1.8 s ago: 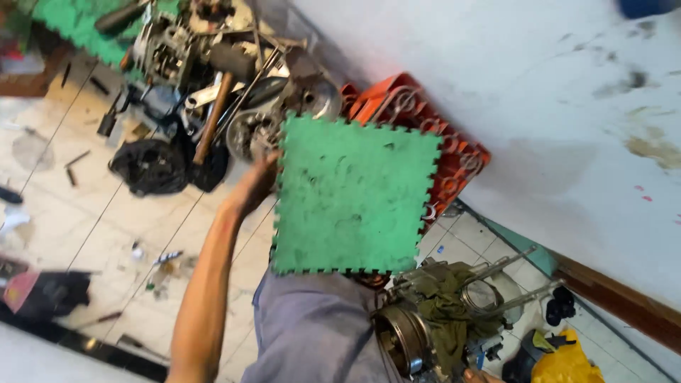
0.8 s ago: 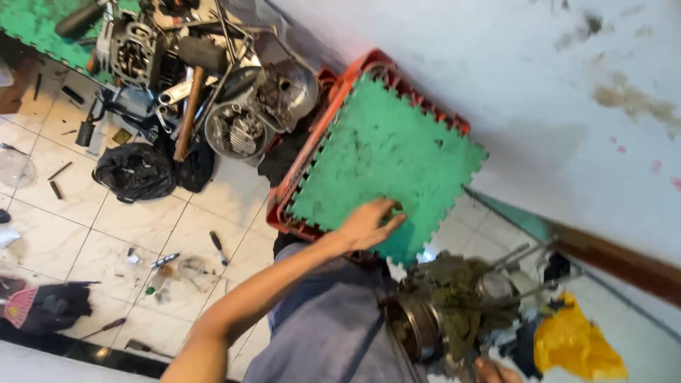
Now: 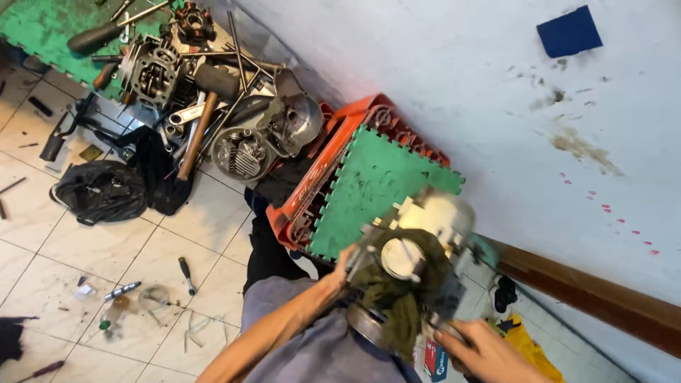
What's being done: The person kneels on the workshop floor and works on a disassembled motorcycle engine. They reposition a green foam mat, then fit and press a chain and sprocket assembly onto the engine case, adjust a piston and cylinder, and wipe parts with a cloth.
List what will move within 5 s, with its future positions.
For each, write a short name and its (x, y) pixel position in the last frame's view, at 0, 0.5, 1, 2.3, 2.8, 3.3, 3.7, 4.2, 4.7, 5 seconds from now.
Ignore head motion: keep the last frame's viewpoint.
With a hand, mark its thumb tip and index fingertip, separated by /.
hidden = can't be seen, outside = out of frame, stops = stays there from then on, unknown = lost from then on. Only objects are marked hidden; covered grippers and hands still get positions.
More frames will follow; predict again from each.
silver motorcycle engine with long studs: (410, 268) (371, 229) (353, 204) (352, 217) (378, 212) (378, 212) (378, 212) (378, 212) (378, 212) (387, 216)
olive green rag: (396, 285) (346, 253) (318, 199) (314, 241) (331, 237) (338, 214) (342, 208) (348, 228) stops
left hand: (364, 243)/(378, 247) (311, 236)/(339, 235) (287, 215)/(314, 215) (272, 272)/(282, 267) (306, 278)/(307, 246) (298, 202)/(287, 197) (300, 249)/(304, 248) (309, 242)/(323, 236) (316, 282)/(321, 260) (318, 281)/(321, 257)
right hand: (439, 333)/(450, 350) (393, 284)/(412, 297) (351, 251)/(375, 264) (351, 268)/(361, 277) (375, 241)/(386, 241) (418, 232)/(424, 243) (409, 228)/(407, 225) (361, 314)/(366, 311) (346, 297)/(367, 291) (351, 291)/(368, 289)

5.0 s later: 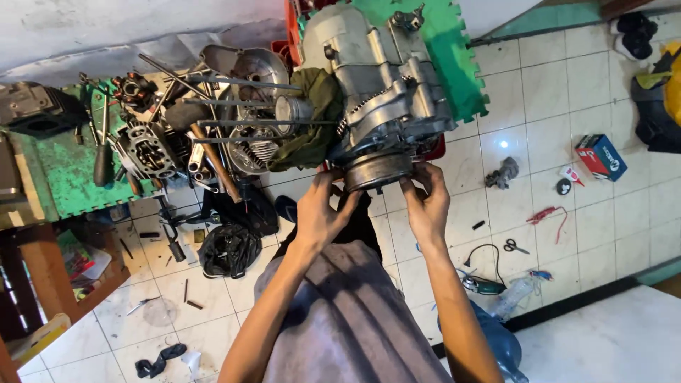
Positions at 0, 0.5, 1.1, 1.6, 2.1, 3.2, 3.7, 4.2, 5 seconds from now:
olive green rag: (313, 121) (313, 121) (316, 120) (322, 122) (322, 122) (336, 114) (337, 112) (328, 124) (328, 134)
left hand: (359, 194)/(342, 175) (318, 170)/(299, 151) (299, 173)/(293, 165) (325, 220)/(338, 208) (316, 175)/(298, 172) (353, 171)/(306, 115) (349, 140)/(311, 92) (324, 174)/(310, 179) (316, 100)/(325, 63)
right hand: (403, 180)/(415, 164) (405, 182)/(417, 166) (413, 182)/(417, 169) (436, 151)/(437, 146) (378, 125)/(378, 101) (385, 119)/(385, 106) stops

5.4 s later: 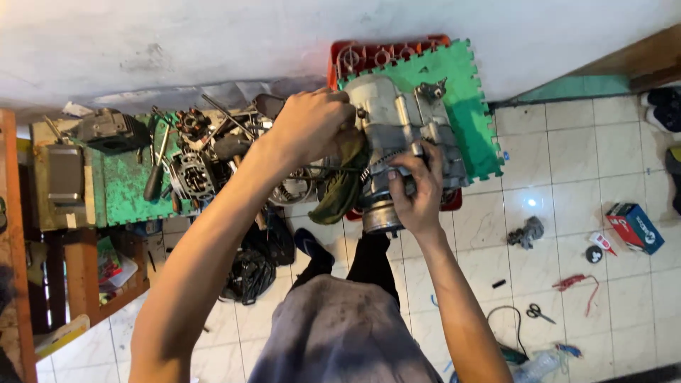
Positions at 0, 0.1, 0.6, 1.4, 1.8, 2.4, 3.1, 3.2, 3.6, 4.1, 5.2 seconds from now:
left hand: (340, 135)/(343, 120) (349, 137)/(342, 119) (326, 148)/(335, 144) (325, 152)/(325, 147) (290, 156)/(290, 142) (359, 235)/(356, 218) (372, 224)/(366, 192) (373, 224)/(368, 192) (378, 224)/(368, 194) (350, 211)/(335, 197) (303, 225)/(300, 223)
right hand: (393, 172)/(396, 163) (394, 170)/(395, 161) (392, 172)/(394, 161) (390, 173)/(392, 163) (389, 172)/(393, 159) (430, 221)/(430, 209) (401, 214)/(398, 208) (401, 215)/(398, 209) (408, 213)/(418, 197) (417, 215)/(424, 201) (411, 224)/(419, 217)

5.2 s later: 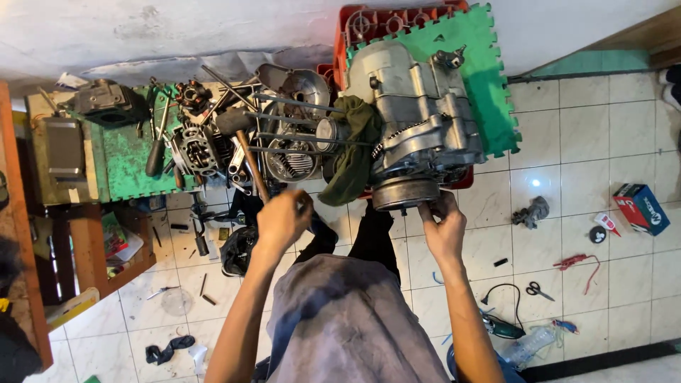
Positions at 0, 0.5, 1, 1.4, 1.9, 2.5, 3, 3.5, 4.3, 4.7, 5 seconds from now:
left hand: (310, 204)/(307, 202) (345, 146)/(333, 151) (315, 134)/(315, 144) (257, 136)/(245, 124) (326, 139)/(315, 132) (263, 186)/(271, 188) (313, 156)/(310, 152) (223, 156)/(235, 159) (327, 176)/(314, 143) (339, 149)/(318, 152) (340, 144)/(327, 135)

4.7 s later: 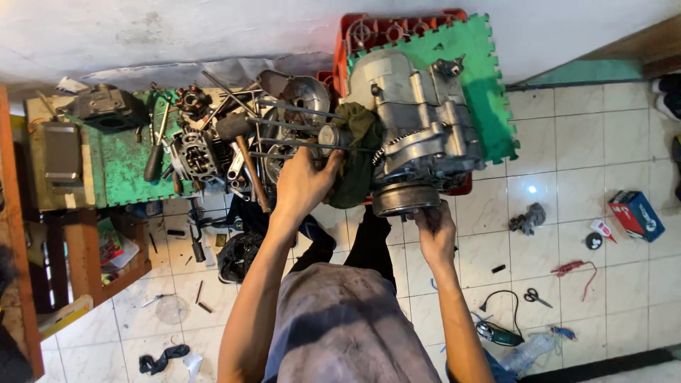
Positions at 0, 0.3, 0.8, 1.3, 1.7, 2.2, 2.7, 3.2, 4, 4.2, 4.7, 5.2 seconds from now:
silver motorcycle engine with long studs: (411, 128) (411, 126) (410, 134) (410, 134) (410, 134) (410, 134) (410, 134) (410, 138) (394, 139) (395, 138) (398, 145) (401, 146)
left hand: (342, 153)/(321, 156) (344, 147)/(330, 139) (337, 192)/(331, 181) (382, 216)/(369, 196) (390, 261)/(388, 245) (381, 232)/(377, 228) (397, 250)/(396, 242) (355, 205)/(356, 204) (361, 178)/(333, 176) (354, 179)/(331, 176) (308, 176)/(298, 184) (327, 185)/(322, 191)
right hand: (417, 210)/(424, 203) (416, 208)/(423, 202) (424, 214)/(423, 209) (419, 211)/(426, 199) (414, 216)/(420, 205) (446, 184)/(451, 181) (450, 185)/(455, 185) (472, 148)/(477, 142) (432, 141)/(428, 124) (429, 140)/(425, 128) (396, 90)/(388, 81) (367, 105)/(362, 101)

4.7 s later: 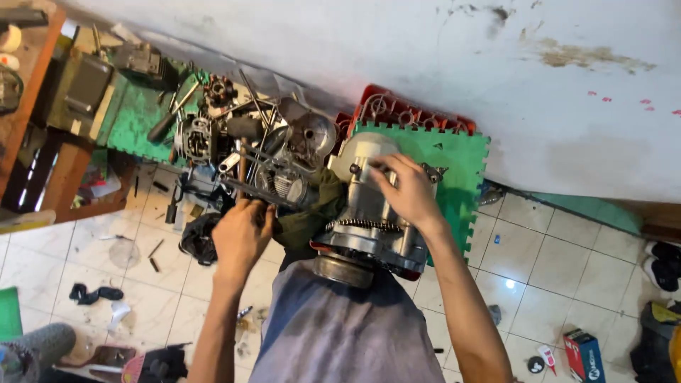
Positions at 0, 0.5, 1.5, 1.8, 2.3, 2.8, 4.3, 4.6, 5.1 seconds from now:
left hand: (271, 207)/(261, 210) (284, 222)/(280, 224) (333, 151)/(333, 156) (333, 151)/(332, 156) (279, 189)/(274, 176) (230, 217)/(229, 209) (355, 236)/(357, 222) (318, 231)/(320, 223) (354, 248)/(353, 228)
right hand: (372, 173)/(371, 160) (349, 170)/(348, 163) (423, 255)/(428, 247) (425, 249)/(429, 243) (452, 222)/(455, 210) (440, 209)/(438, 200) (434, 182)/(436, 165) (439, 184)/(456, 171) (433, 176)/(450, 181)

